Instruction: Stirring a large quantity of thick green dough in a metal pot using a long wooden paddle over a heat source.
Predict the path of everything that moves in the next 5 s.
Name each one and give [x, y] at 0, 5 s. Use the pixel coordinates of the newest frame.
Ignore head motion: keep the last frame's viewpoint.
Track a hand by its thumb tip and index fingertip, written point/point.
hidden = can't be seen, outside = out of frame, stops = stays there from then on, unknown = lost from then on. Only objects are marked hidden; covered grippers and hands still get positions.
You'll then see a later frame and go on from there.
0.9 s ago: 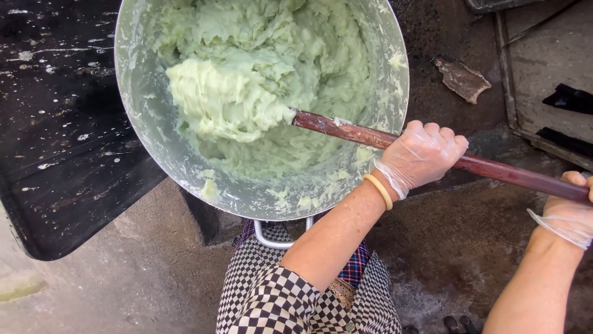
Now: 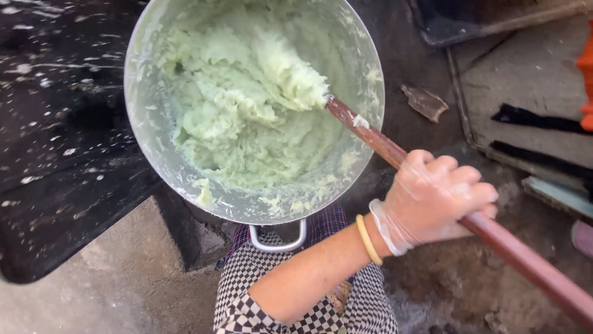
long wooden paddle: [398, 158] [440, 152]
left hand: [482, 199]/[471, 197] [446, 158]/[437, 150]

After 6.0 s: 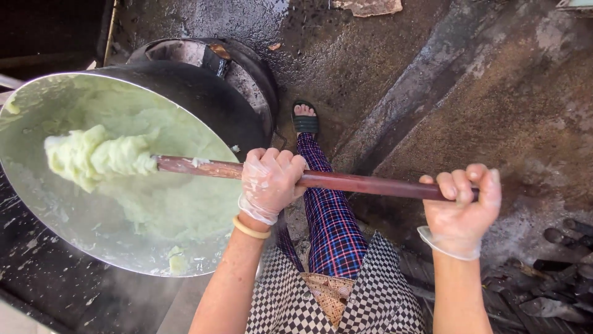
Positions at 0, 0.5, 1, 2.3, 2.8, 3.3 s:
long wooden paddle: [278, 176] [150, 40] [147, 51] [67, 224] [112, 170] [305, 190]
left hand: [302, 172]/[293, 171] [166, 43]/[149, 41] [123, 33]/[128, 66] [46, 257]/[18, 256] [114, 170]/[96, 166] [296, 205]/[282, 198]
right hand: [496, 170]/[476, 179] outside [252, 52]/[240, 44] unknown

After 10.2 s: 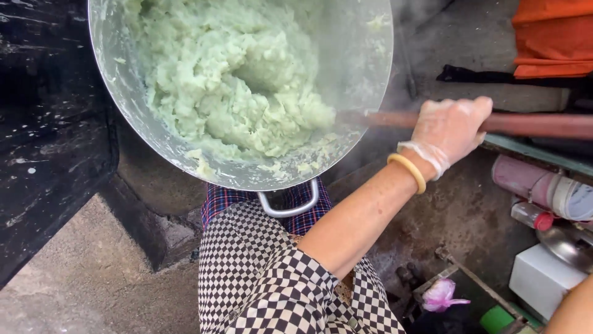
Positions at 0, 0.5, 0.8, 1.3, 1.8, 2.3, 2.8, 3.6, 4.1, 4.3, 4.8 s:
long wooden paddle: [449, 122] [373, 195] [349, 209] [320, 240] [271, 277] [262, 244] [217, 212] [273, 274] [340, 191] [344, 197] [263, 231]
left hand: [481, 131]/[475, 116] [376, 196]/[370, 195] [350, 214]/[346, 213] [313, 234]/[310, 231] [266, 253]/[267, 253] [266, 262]/[259, 257] [218, 260]/[216, 247] outside [352, 211]/[344, 193] [354, 219]/[352, 200] [272, 253]/[267, 246]

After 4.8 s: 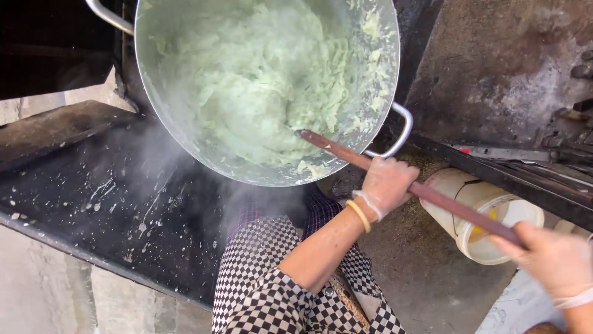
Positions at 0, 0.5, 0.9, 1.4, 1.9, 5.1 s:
long wooden paddle: [394, 179] [362, 189] [358, 189] [357, 189] [351, 189] [424, 178]
left hand: [413, 191]/[406, 189] [377, 192]/[377, 196] [374, 196]/[369, 198] [369, 194]/[365, 198] [366, 194]/[361, 198] [425, 180]/[420, 177]
right hand: [495, 240]/[527, 245] [439, 237]/[467, 244] [427, 235]/[448, 235] [420, 231]/[438, 233] [411, 234]/[425, 233] outside

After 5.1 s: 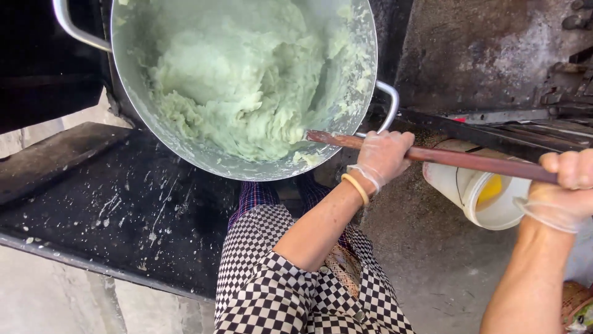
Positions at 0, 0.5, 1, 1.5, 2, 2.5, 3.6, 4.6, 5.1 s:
long wooden paddle: [408, 153] [393, 162] [409, 168] [411, 171] [395, 163] [409, 157] [414, 141] stops
small pinch of green dough: hidden hidden hidden hidden [267, 102] [323, 128] [375, 189] [298, 187] hidden
left hand: [410, 155]/[405, 152] [389, 167]/[385, 162] [289, 103]/[289, 105] [261, 95]/[261, 91] [264, 98]/[266, 104] [324, 134]/[322, 133] [372, 190]/[374, 186] [290, 181]/[289, 179] [234, 146]/[233, 150]
right hand: outside [553, 187]/[537, 198] [521, 176]/[504, 188] [525, 171]/[508, 184] [519, 160]/[505, 174] [497, 153]/[484, 152] [387, 191]/[385, 185] [306, 187]/[303, 179] [282, 150]/[283, 143]

